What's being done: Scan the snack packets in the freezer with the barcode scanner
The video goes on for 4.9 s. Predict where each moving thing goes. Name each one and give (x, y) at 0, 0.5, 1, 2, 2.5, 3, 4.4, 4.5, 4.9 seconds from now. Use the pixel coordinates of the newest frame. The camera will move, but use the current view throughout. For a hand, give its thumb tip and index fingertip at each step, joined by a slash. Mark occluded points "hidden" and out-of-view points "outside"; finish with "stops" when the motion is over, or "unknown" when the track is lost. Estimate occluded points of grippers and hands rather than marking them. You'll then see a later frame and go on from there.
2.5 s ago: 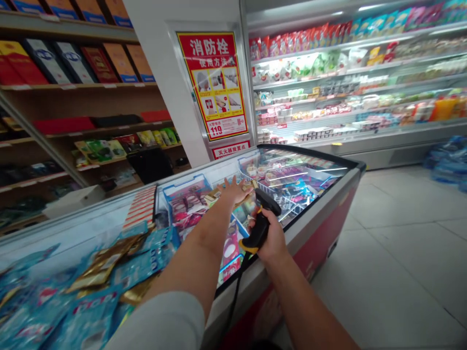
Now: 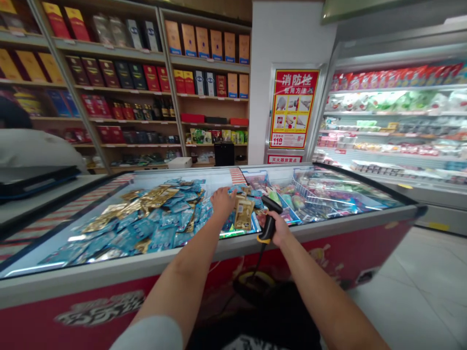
black and yellow barcode scanner: (270, 218) (259, 221) (254, 221) (248, 231) (249, 232) (242, 236) stops
bunch of gold snack packets: (244, 213) (239, 227) (239, 227) hidden hidden hidden hidden hidden hidden
blue snack packet: hidden hidden (213, 217) (209, 220) (200, 215) (207, 216) (172, 222) (176, 220) hidden
left hand: (234, 191)/(229, 189) (208, 221)/(207, 214) (241, 229)/(234, 212) (219, 229)/(206, 215) (204, 223)/(193, 212) (204, 222)/(204, 220) (164, 223)/(167, 216) (166, 222)/(172, 215) (200, 215)/(205, 218)
right hand: (266, 211)/(266, 212) (254, 217)/(254, 217) (247, 217)/(247, 218) (243, 234)/(243, 241) (243, 234)/(243, 242) (234, 241)/(235, 245) (237, 237)/(236, 244) stops

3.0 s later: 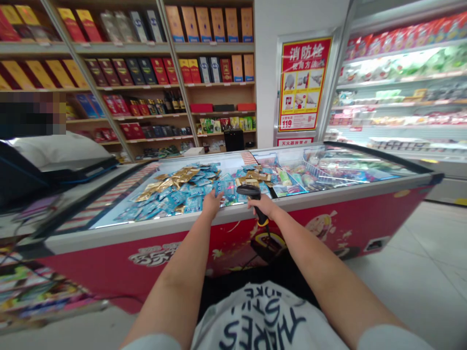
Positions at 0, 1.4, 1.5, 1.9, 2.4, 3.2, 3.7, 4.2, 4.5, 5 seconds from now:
blue snack packet: (224, 189) (197, 193) (199, 192) hidden hidden hidden hidden hidden hidden hidden
blue snack packet: hidden hidden hidden hidden (227, 178) (229, 193) (226, 190) (226, 192) (225, 192) (187, 192)
left hand: (222, 193)/(222, 192) (191, 194)/(192, 189) (193, 193)/(196, 189) (218, 188)/(222, 190) (235, 185)/(231, 184) (233, 196)/(222, 189) (227, 198)/(218, 184) (228, 198)/(222, 187) (228, 198)/(221, 186) (191, 195)/(181, 189)

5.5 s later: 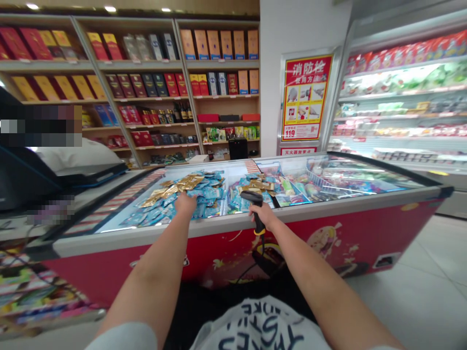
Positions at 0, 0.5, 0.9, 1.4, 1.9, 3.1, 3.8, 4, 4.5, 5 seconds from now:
black and yellow barcode scanner: (256, 207) (257, 207) (263, 200) (255, 207) stops
blue snack packet: hidden (234, 201) (234, 196) (229, 195) (226, 192) hidden hidden hidden hidden hidden
blue snack packet: hidden hidden hidden hidden hidden hidden (237, 198) (234, 198) (232, 197) (224, 193)
left hand: (196, 195)/(189, 194) (225, 199)/(222, 198) (233, 202)/(229, 200) (225, 200)/(224, 196) (221, 199)/(220, 195) unknown
right hand: (250, 208)/(250, 213) (252, 206)/(252, 211) (256, 200)/(257, 204) (250, 210)/(251, 212) stops

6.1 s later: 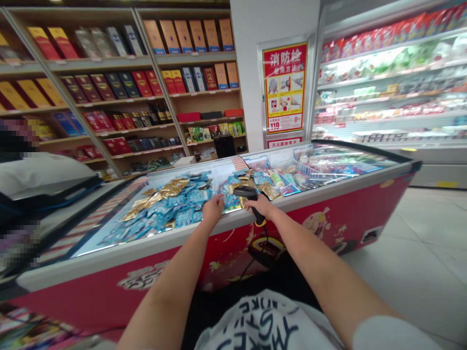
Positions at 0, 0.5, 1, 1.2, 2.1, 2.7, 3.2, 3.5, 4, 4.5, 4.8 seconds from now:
black and yellow barcode scanner: (252, 200) (287, 194) (286, 194) (285, 196) (238, 204) (238, 204) (251, 194) (252, 195) stops
gold snack packet: (269, 190) (270, 189) (269, 184) (244, 190) (212, 196) (212, 198) (209, 196) (189, 201) (193, 188) hidden hidden
gold snack packet: hidden hidden hidden hidden hidden hidden hidden hidden (245, 194) (246, 191) (222, 186)
left hand: (222, 199)/(222, 195) (263, 191)/(265, 184) (264, 184)/(262, 179) (238, 185)/(237, 181) (211, 202)/(208, 199) (211, 202)/(209, 200) (209, 200)/(205, 198) (187, 201)/(182, 199) (193, 195)/(186, 190) (242, 190)/(238, 187) (219, 192)/(216, 187)
right hand: (248, 204)/(249, 206) (281, 193)/(282, 196) (280, 193)/(281, 195) (278, 196)/(279, 197) (233, 207)/(234, 211) (234, 207)/(235, 212) (244, 193)/(246, 200) (247, 193)/(249, 198) (250, 191)/(251, 196) (250, 191)/(251, 198) (249, 193)/(249, 200)

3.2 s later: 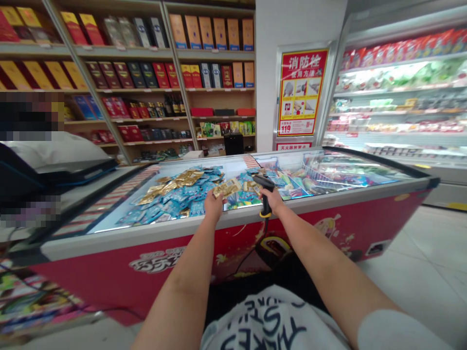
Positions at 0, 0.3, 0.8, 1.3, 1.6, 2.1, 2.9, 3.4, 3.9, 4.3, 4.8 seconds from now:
gold snack packet: (225, 189) (206, 191) (210, 179) hidden hidden hidden hidden hidden hidden hidden hidden
gold snack packet: hidden hidden (260, 191) (260, 188) (237, 180) (233, 186) (234, 185) (232, 183) (233, 184) stops
left hand: (222, 193)/(219, 190) (202, 191)/(197, 189) (208, 186)/(201, 181) (254, 187)/(251, 183) (232, 186)/(229, 181) (233, 191)/(230, 181) (233, 188)/(231, 182) (230, 188)/(227, 182) (232, 188)/(228, 182) (229, 185)/(225, 183) (232, 189)/(228, 179)
right hand: (259, 190)/(260, 197) (262, 190)/(262, 195) (265, 188)/(265, 193) (265, 188)/(265, 195) (263, 190)/(263, 197) (255, 200)/(258, 204) stops

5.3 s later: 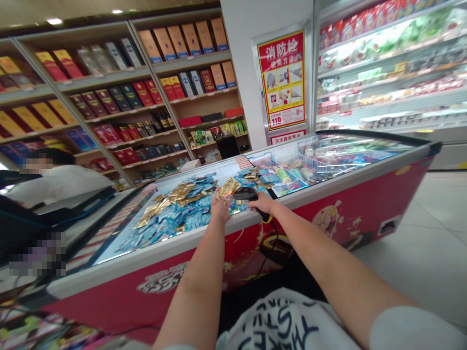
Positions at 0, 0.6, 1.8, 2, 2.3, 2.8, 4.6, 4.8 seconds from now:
black and yellow barcode scanner: (252, 200) (252, 201) (254, 199) (260, 195) (270, 191) (263, 195) (253, 201) (254, 202)
gold snack packet: (228, 189) (226, 190) hidden hidden (162, 210) stops
gold snack packet: hidden hidden (244, 200) (244, 200) (244, 200) (247, 198) hidden (217, 201)
right hand: (249, 206)/(250, 208) (249, 207)/(250, 209) (248, 203)/(250, 207) (254, 196)/(254, 198) (264, 190)/(265, 193) (258, 198)/(259, 202) (251, 207)/(252, 211) (251, 207)/(252, 211)

